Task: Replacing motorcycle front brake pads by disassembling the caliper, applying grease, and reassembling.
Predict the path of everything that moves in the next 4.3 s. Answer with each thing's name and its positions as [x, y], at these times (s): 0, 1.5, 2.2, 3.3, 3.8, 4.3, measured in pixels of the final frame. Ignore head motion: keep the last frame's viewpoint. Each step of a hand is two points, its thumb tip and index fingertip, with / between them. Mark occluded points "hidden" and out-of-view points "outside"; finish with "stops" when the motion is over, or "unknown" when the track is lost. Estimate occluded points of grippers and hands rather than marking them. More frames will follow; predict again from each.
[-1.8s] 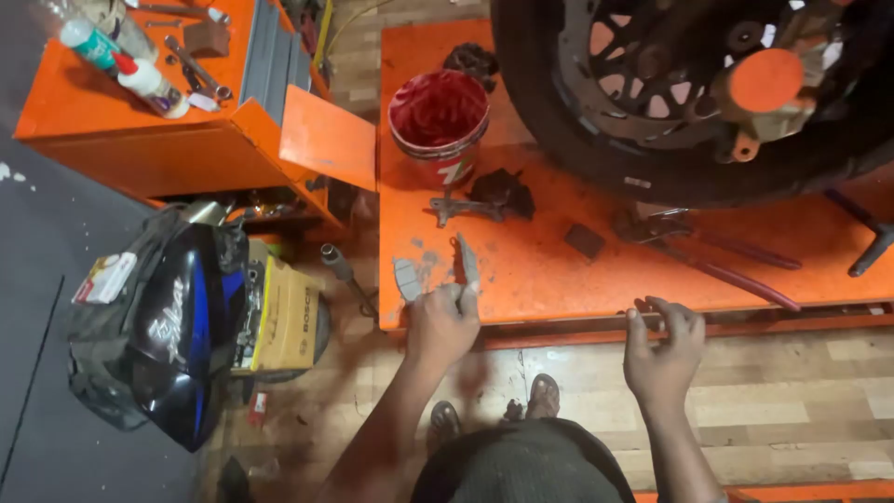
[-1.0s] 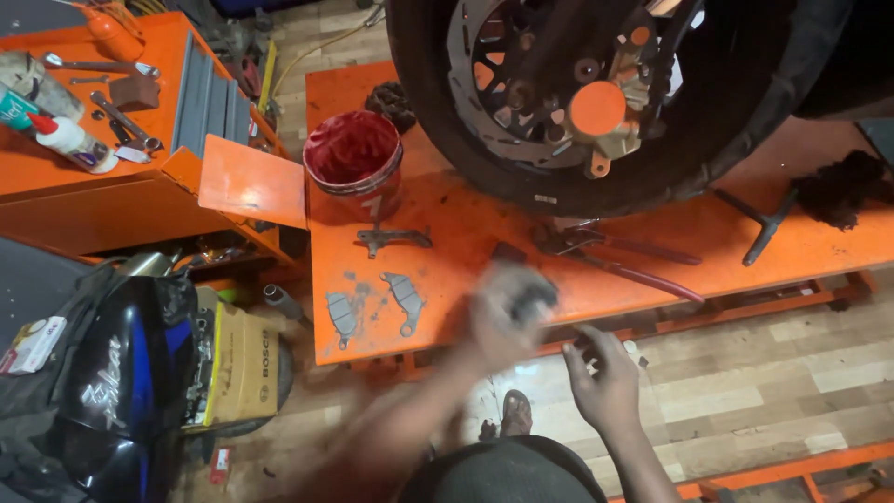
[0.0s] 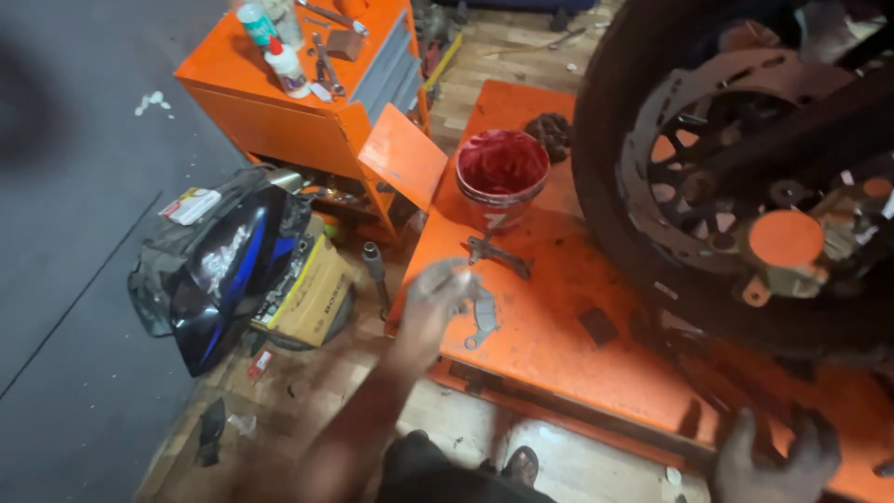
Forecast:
red grease tub: [500, 176] [489, 210] [488, 177] [482, 174] [468, 161] [468, 161]
small metal pin: [468, 264] [388, 119] [388, 119] [388, 119] hidden hidden
left hand: [463, 276]/[466, 261] [479, 237]/[474, 171] [490, 215]/[468, 146] [476, 214]/[471, 156] [462, 239]/[464, 202] [628, 219]/[666, 226]
right hand: [749, 419]/[796, 423] [501, 301]/[531, 251] [479, 300]/[487, 278] [540, 296]/[578, 266] [749, 381]/[861, 413] outside

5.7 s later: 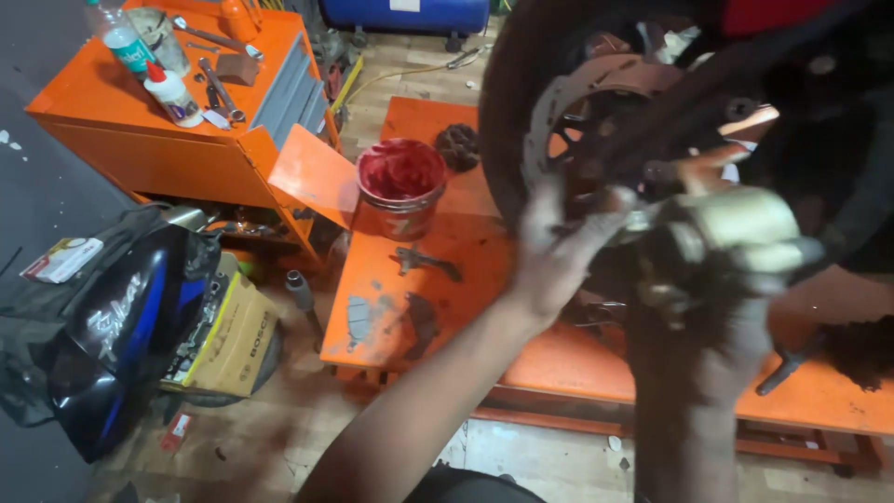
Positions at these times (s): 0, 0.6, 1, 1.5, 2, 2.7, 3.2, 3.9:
gold brake caliper: [719, 235] [752, 222] [765, 243] [712, 193] [718, 196] [758, 219] [747, 198] [736, 198]
left hand: [625, 205]/[628, 188] [682, 239]/[705, 263] [706, 307]/[718, 336] [767, 195]/[761, 217] [786, 188]/[799, 221] outside [873, 158]/[819, 200] [848, 163]/[821, 199]
right hand: [715, 273]/[767, 209] [792, 224]/[778, 198] [805, 277]/[726, 224] [477, 248]/[487, 226] [434, 209]/[451, 186] [650, 294]/[738, 244] [640, 267]/[706, 215] [649, 257]/[693, 211]

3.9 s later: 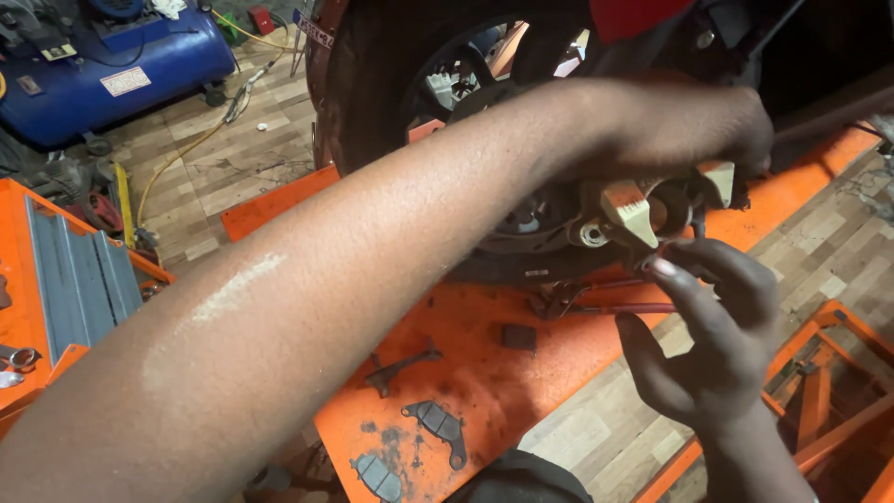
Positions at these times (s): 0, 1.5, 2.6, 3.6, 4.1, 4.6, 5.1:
gold brake caliper: [657, 207] [625, 224] [659, 199] [625, 191] [627, 177] [621, 189] [632, 186]
left hand: [761, 164]/[736, 188] [765, 152]/[707, 67] [757, 142]/[753, 136] [734, 146]/[734, 147] [765, 68]/[752, 125] [782, 92]/[762, 95] [798, 109]/[757, 124]
right hand: [629, 307]/[656, 262] [688, 295]/[728, 223] [411, 348]/[405, 305] [461, 348]/[450, 321] [685, 201]/[742, 125] [689, 199]/[695, 119] [718, 205]/[722, 157]

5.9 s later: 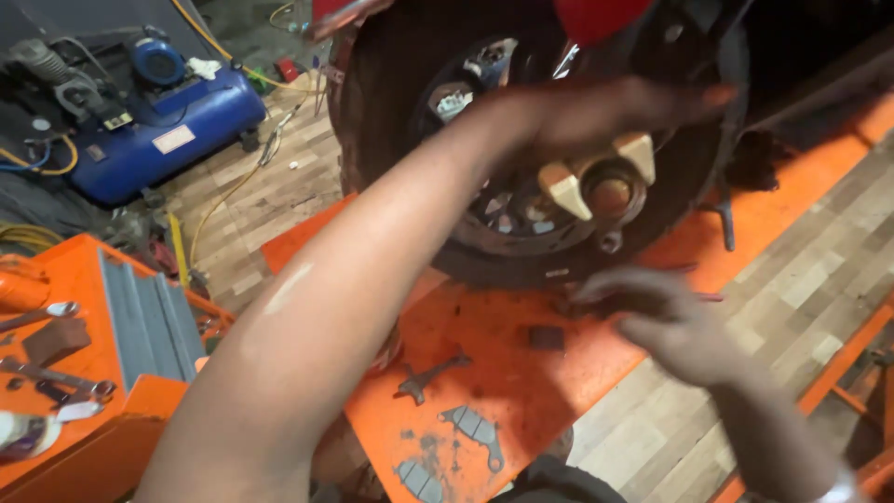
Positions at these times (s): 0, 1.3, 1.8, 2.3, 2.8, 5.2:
gold brake caliper: [603, 184] [635, 248] [660, 302] [633, 303] [602, 280] [545, 200]
red-handled slip-joint pliers: [587, 296] [587, 296] [587, 296] [587, 296] [641, 350] [616, 434]
left hand: [719, 101]/[699, 177] [555, 184]/[644, 189] [685, 220]/[653, 221] [699, 225]/[635, 172] [666, 191]/[659, 210] [628, 165]/[613, 127]
right hand: [615, 330]/[584, 294] [728, 312]/[742, 285] unknown

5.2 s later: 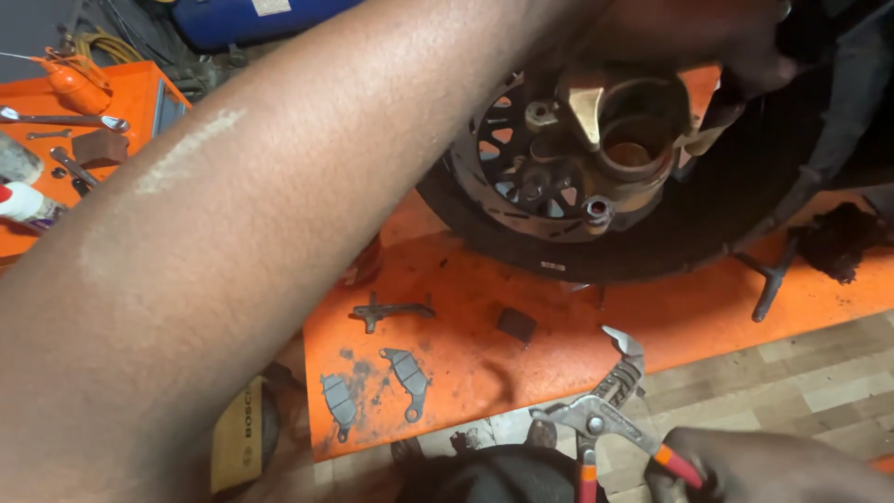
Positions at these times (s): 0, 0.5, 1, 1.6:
gold brake caliper: [631, 137] [647, 145] [665, 158] [670, 160]
red-handled slip-joint pliers: [603, 416] [653, 361] [718, 289] [717, 277]
left hand: [762, 108]/[755, 72] [791, 100]/[788, 46] [787, 94]/[780, 64] [814, 101]/[813, 71]

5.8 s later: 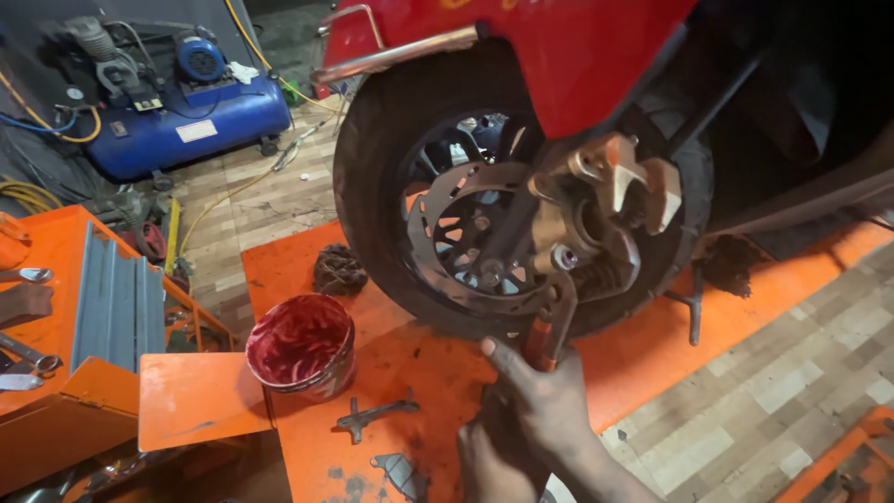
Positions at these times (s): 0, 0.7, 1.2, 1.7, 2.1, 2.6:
gold brake caliper: [603, 210] [617, 209] [599, 208] [591, 222] [548, 261] [504, 263]
red-handled slip-joint pliers: [562, 314] [574, 311] [575, 315] [584, 318] [561, 342] [601, 421]
left hand: [549, 414]/[518, 387] [559, 414]/[539, 392] [561, 440]/[547, 415] [610, 159]/[591, 163] [565, 179]/[559, 227] [416, 244]/[457, 226]
right hand: [492, 345]/[511, 368] [516, 340]/[529, 370] [530, 348]/[543, 382] [537, 346]/[543, 369] [529, 352]/[538, 321] [589, 440]/[564, 428]

